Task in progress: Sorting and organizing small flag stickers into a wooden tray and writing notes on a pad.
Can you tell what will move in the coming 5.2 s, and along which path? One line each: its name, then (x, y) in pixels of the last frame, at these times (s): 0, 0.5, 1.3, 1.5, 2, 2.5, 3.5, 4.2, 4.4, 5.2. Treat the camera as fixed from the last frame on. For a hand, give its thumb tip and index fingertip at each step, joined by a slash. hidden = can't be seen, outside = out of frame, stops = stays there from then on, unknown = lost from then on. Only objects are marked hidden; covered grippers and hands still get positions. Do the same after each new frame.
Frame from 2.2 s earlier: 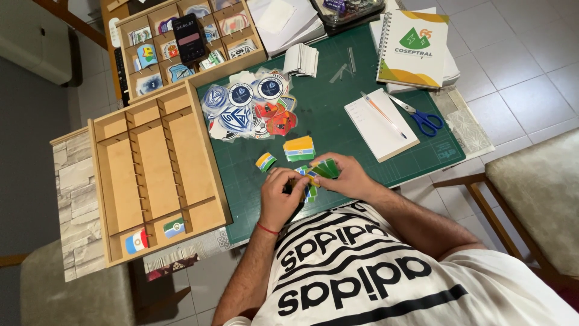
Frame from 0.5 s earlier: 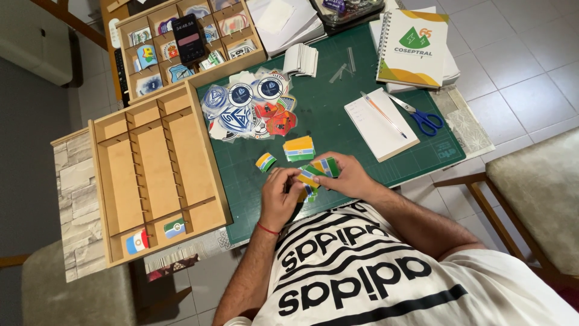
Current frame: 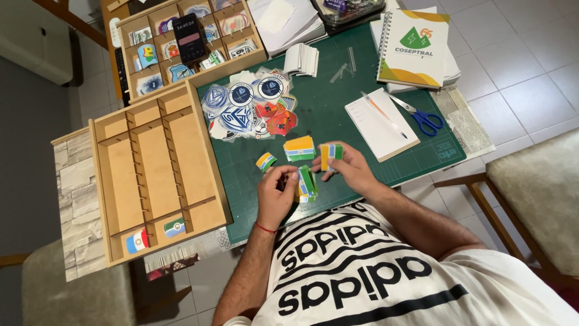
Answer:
stack of yellow, blue and green flag stickers: (331, 156) (329, 157) (323, 169) (326, 168) (333, 156) (327, 161) (333, 156) (331, 158) (327, 163) (326, 167)
left hand: (296, 173)/(296, 170) (298, 176)/(298, 174) (310, 180)/(304, 177) (300, 176)/(298, 176) (302, 175)/(302, 173) (305, 175)/(302, 173) (296, 173)/(298, 170) (300, 175)/(300, 172) stops
right hand: (326, 160)/(319, 147) (322, 163)/(320, 148) (313, 182)/(312, 164) (314, 178)/(313, 163) (328, 160)/(320, 147) (319, 167)/(316, 153) (327, 157)/(322, 147) (322, 164)/(319, 150) (319, 168)/(316, 155) (316, 177)/(313, 161)

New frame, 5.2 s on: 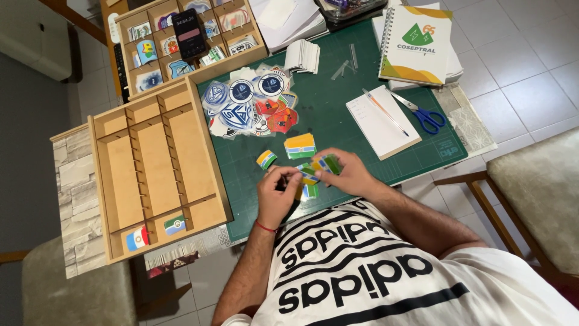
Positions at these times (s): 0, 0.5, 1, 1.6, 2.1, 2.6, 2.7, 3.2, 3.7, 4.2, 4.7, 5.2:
left hand: (302, 173)/(298, 172) (302, 174)/(304, 172) (296, 171)/(300, 167) (318, 169)/(313, 166) (299, 174)/(300, 171) (301, 177)/(295, 177) (301, 176)/(296, 177) (315, 170)/(304, 159) (302, 170)/(301, 165) (302, 176)/(298, 174) (303, 177)/(300, 178) (317, 169)/(307, 162)
right hand: (317, 175)/(314, 159) (323, 164)/(318, 150) (319, 170)/(316, 154) (319, 177)/(317, 157) (325, 163)/(318, 149) (322, 166)/(317, 151) (322, 168)/(317, 153) (319, 176)/(315, 160) (323, 165)/(317, 152) (324, 164)/(318, 150) (321, 168)/(316, 153) (319, 176)/(316, 159)

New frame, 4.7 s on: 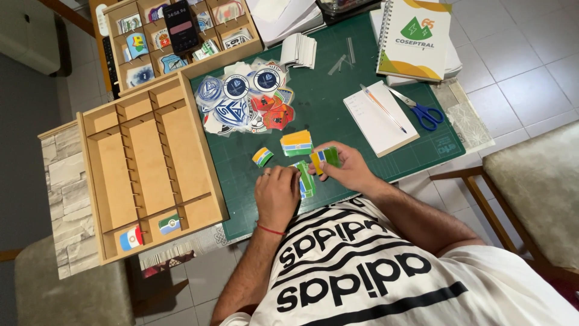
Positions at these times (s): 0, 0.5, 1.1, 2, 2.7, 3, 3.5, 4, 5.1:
left hand: (299, 174)/(296, 175) (313, 166)/(303, 159) (294, 170)/(294, 165) (298, 168)/(294, 169) (309, 165)/(304, 163) (298, 170)/(295, 165) (297, 177)/(293, 173) (298, 170)/(293, 165) (293, 176)/(292, 172)

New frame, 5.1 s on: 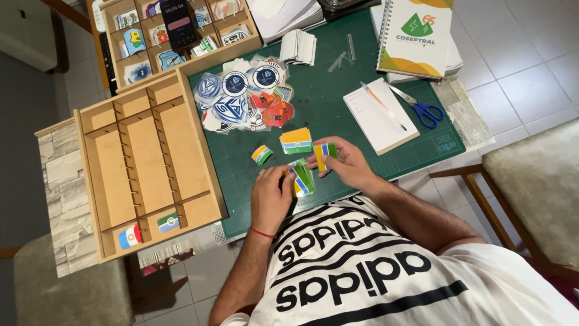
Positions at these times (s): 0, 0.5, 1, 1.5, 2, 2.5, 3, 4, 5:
stack of yellow, blue and green flag stickers: (326, 155) (323, 158) (325, 162) (329, 152) (328, 158) (318, 168) (309, 174) (311, 182) (326, 176)
left hand: (293, 174)/(292, 170) (294, 174)/(284, 163) (316, 164)/(312, 161) (291, 170)/(292, 165) (293, 174)/(289, 168) (316, 173)/(303, 157) (303, 171)/(301, 168) (330, 208)/(314, 170) (333, 183)/(314, 152)
right hand: (321, 156)/(313, 143) (317, 163)/(313, 144) (314, 172)/(312, 154) (323, 153)/(316, 143) (317, 159)/(312, 152) (310, 173)/(303, 151) (313, 181)/(308, 149) (330, 152)/(324, 139) (325, 142)/(294, 159)

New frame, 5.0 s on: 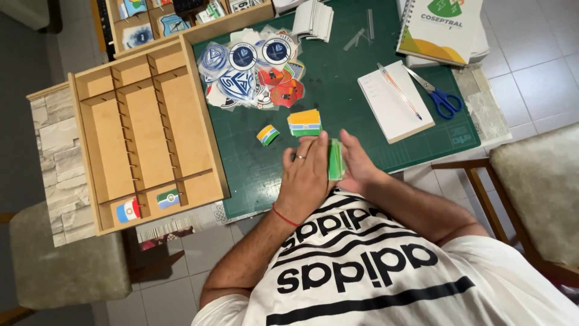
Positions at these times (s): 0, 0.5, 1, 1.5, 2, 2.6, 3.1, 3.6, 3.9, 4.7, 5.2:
stack of yellow, blue and green flag stickers: (335, 160) (335, 163) (337, 165) (336, 159) (243, 168) (205, 187) stops
orange ballpoint pen: (400, 91) (400, 91) (400, 91) (400, 91) (400, 91) (400, 91) (390, 86) (408, 60) (409, 78) (416, 81) (415, 81)
left hand: (340, 168)/(324, 133) (341, 184)/(327, 125) (334, 176)/(327, 129) (323, 162)/(319, 152) (228, 169)/(231, 164) (195, 187)/(199, 183) (199, 167)/(199, 171) (376, 162)/(359, 128) (391, 146)/(375, 104) (390, 143)/(378, 104) (389, 141)/(378, 104)
right hand: (337, 123)/(302, 139) (331, 121)/(306, 141) (325, 150)/(318, 153) (335, 142)/(322, 132) (341, 158)/(323, 120) (330, 161)/(320, 126) (394, 105)/(403, 90) (402, 79)/(402, 87) (400, 74)/(390, 67) (388, 89)/(384, 86) (390, 91)/(384, 88)

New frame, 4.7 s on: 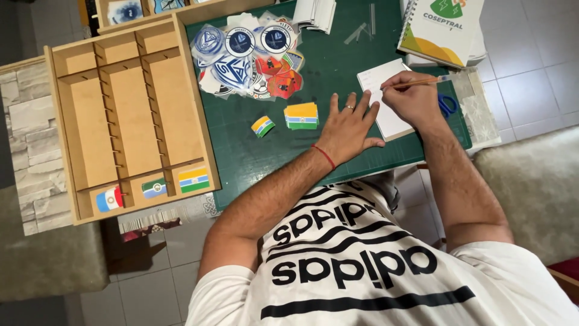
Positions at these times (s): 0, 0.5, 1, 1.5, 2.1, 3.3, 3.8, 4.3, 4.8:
stack of yellow, blue and green flag stickers: (302, 116) (302, 116) (302, 116) (302, 116) (302, 116) (316, 168) (319, 188) (324, 160) (320, 149)
orange ballpoint pen: (415, 83) (415, 83) (415, 81) (425, 78) (398, 77) (397, 93) stops
left hand: (386, 144)/(377, 104) (386, 142)/(377, 104) (386, 142)/(376, 104) (386, 142)/(376, 104) (384, 144)/(375, 105) (335, 200)/(321, 162) (316, 187)/(318, 181) (324, 163)/(327, 159) (328, 159)/(311, 121)
right hand: (387, 89)/(383, 86) (389, 91)/(383, 88) (390, 91)/(384, 89) (392, 83)/(387, 77) (400, 102)/(404, 91) (371, 134)/(379, 114) (351, 152)/(353, 131) (329, 154)/(314, 148) (318, 150)/(309, 141)

